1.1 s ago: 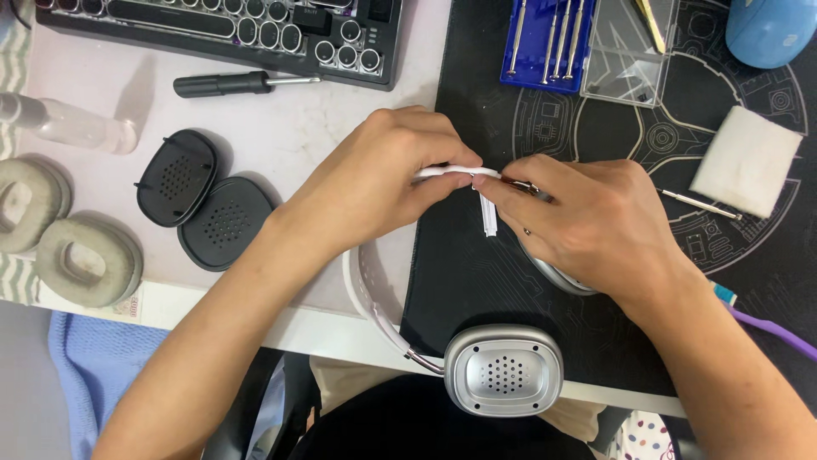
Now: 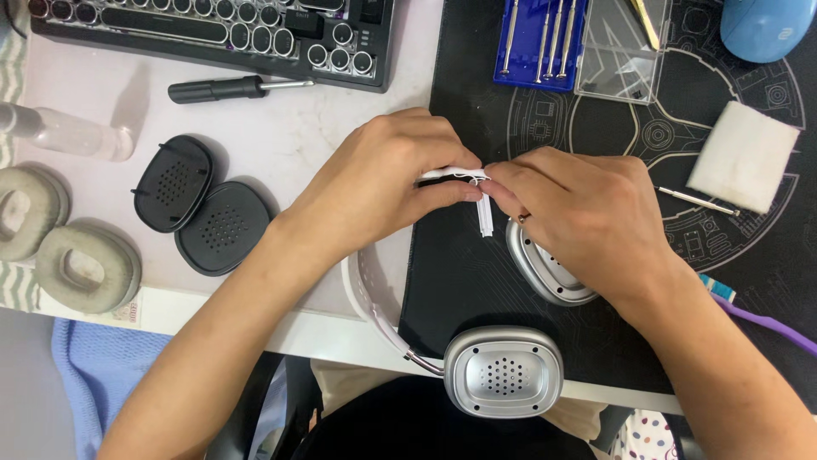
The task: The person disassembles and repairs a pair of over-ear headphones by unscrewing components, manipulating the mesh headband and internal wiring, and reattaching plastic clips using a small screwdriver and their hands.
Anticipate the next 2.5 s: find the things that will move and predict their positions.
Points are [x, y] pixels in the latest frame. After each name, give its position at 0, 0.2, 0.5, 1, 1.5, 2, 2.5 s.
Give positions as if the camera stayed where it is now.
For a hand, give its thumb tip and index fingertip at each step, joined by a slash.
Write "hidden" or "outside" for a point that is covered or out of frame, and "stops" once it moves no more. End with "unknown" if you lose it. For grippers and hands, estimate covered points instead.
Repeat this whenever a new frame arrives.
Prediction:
left hand: [482, 198]/[479, 174] [476, 186]/[473, 174] [470, 176]/[462, 180] [467, 175]/[458, 176] [469, 176]/[457, 181] [468, 179]/[462, 180] [473, 183]/[461, 186]

